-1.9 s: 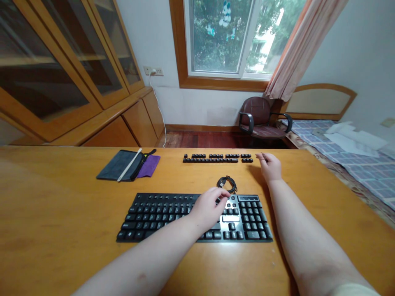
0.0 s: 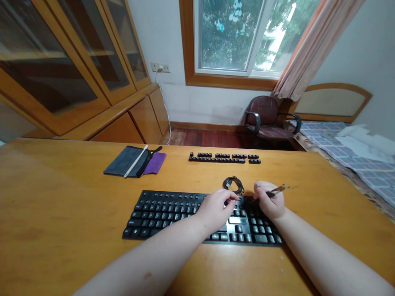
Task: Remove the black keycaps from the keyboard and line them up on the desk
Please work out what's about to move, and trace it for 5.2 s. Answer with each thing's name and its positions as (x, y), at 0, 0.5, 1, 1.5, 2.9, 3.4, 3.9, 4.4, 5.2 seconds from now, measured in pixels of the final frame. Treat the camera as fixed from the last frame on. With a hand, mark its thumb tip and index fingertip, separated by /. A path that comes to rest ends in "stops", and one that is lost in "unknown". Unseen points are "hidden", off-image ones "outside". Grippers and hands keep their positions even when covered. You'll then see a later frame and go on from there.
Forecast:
metal tweezers: (273, 192) (263, 193) (259, 198) (256, 202) (280, 165) (279, 166) (275, 161) (283, 159) (273, 160)
black keycap: hidden (235, 194) (232, 191) (232, 193) (276, 165) (273, 167) (271, 162) (274, 161) (269, 161)
left hand: (234, 201)/(239, 201) (234, 203)/(237, 191) (232, 197)/(234, 189) (233, 199)/(235, 189) (229, 193)/(229, 183) (229, 194)/(231, 185) (230, 195)/(232, 187) stops
right hand: (259, 190)/(258, 202) (248, 195)/(242, 194) (245, 199)/(238, 195) (242, 204)/(234, 199) (274, 168)/(278, 166) (274, 169)/(276, 166) (271, 163)/(272, 162) (280, 159)/(278, 158) (269, 163)/(270, 161)

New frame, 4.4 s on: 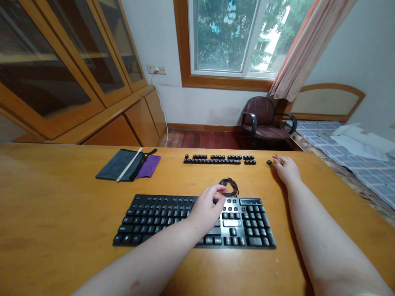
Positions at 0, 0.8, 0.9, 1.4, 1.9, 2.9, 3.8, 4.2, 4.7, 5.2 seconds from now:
metal tweezers: (278, 160) (269, 161) (269, 162) (269, 160) (279, 155) (254, 195) (253, 196) (252, 195) (251, 198) (253, 200)
left hand: (223, 198)/(226, 190) (223, 199)/(227, 191) (223, 199)/(227, 192) (223, 199)/(227, 192) (223, 200)/(228, 194) (224, 200)/(229, 196) (225, 200)/(230, 196) (225, 200)/(230, 196) (225, 200)/(230, 197) (232, 212)/(238, 206)
right hand: (275, 160)/(274, 159) (265, 164)/(265, 162) (265, 164)/(265, 162) (264, 163)/(265, 160) (278, 153)/(271, 156) (253, 204)/(248, 204) (252, 203)/(248, 204) (250, 202)/(248, 203) (254, 206)/(247, 205) (256, 205)/(248, 207)

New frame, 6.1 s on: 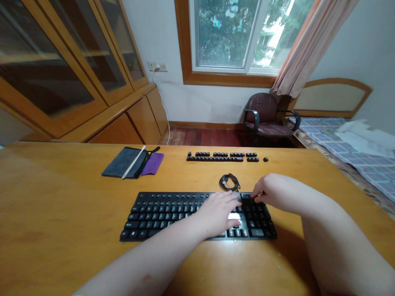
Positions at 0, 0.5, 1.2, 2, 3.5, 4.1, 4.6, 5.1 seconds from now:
metal tweezers: (257, 196) (258, 195) (263, 188) (249, 186) (245, 188) (244, 187) (237, 177) (236, 188)
black keycap: hidden hidden (246, 194) (232, 194) (226, 193) (224, 186) stops
left hand: (241, 226)/(243, 205) (241, 226)/(242, 205) (240, 220)/(242, 199) (233, 200)/(234, 192) (230, 195)/(229, 189) (227, 191)/(226, 180) (225, 189)/(225, 182) (226, 189)/(219, 183)
right hand: (261, 198)/(256, 202) (261, 197)/(257, 202) (259, 190)/(252, 193) (242, 192)/(236, 192) (234, 193)/(230, 196) (234, 191)/(227, 191) (238, 179)/(230, 181) (231, 191)/(225, 184)

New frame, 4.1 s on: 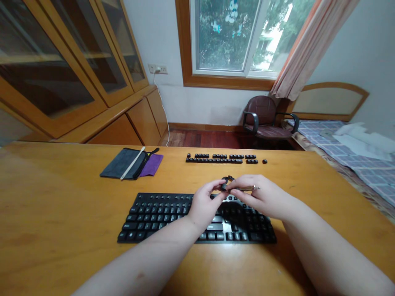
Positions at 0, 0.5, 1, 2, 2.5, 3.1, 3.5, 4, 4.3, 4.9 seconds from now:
metal tweezers: (243, 188) (236, 179) (235, 190) (275, 161) (274, 161) (273, 161) (273, 161) (273, 160) (271, 160) (274, 160)
black keycap: (223, 187) (224, 187) (225, 188) (270, 161) stops
left hand: (226, 193)/(225, 182) (225, 191)/(225, 184) (225, 191)/(218, 185) (219, 184)/(218, 185) (218, 185)/(218, 184) stops
right hand: (233, 193)/(226, 193) (237, 181)/(229, 183) (230, 192)/(224, 186) (272, 163)/(271, 160) (270, 162)/(269, 159) (269, 162)/(268, 160) (270, 163)/(269, 161) (267, 161)/(267, 158) (266, 162)/(264, 160) (270, 161)/(269, 159)

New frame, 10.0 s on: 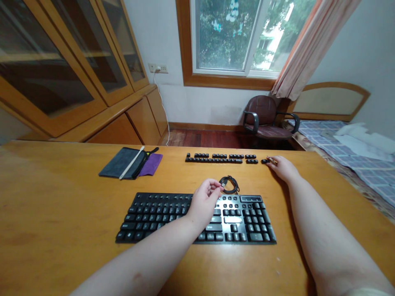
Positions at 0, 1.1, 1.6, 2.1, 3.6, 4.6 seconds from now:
metal tweezers: (272, 161) (269, 160) (268, 160) (274, 158) (262, 195) (253, 197)
left hand: (221, 188)/(220, 188) (220, 189)/(220, 188) (220, 189)/(220, 188) (221, 190)/(221, 188) (247, 245)/(250, 216) (247, 248)/(250, 215)
right hand: (267, 163)/(267, 159) (264, 162)/(264, 160) (264, 162)/(263, 159) (272, 156)/(268, 157) (257, 195)/(254, 199) (245, 200)/(243, 202)

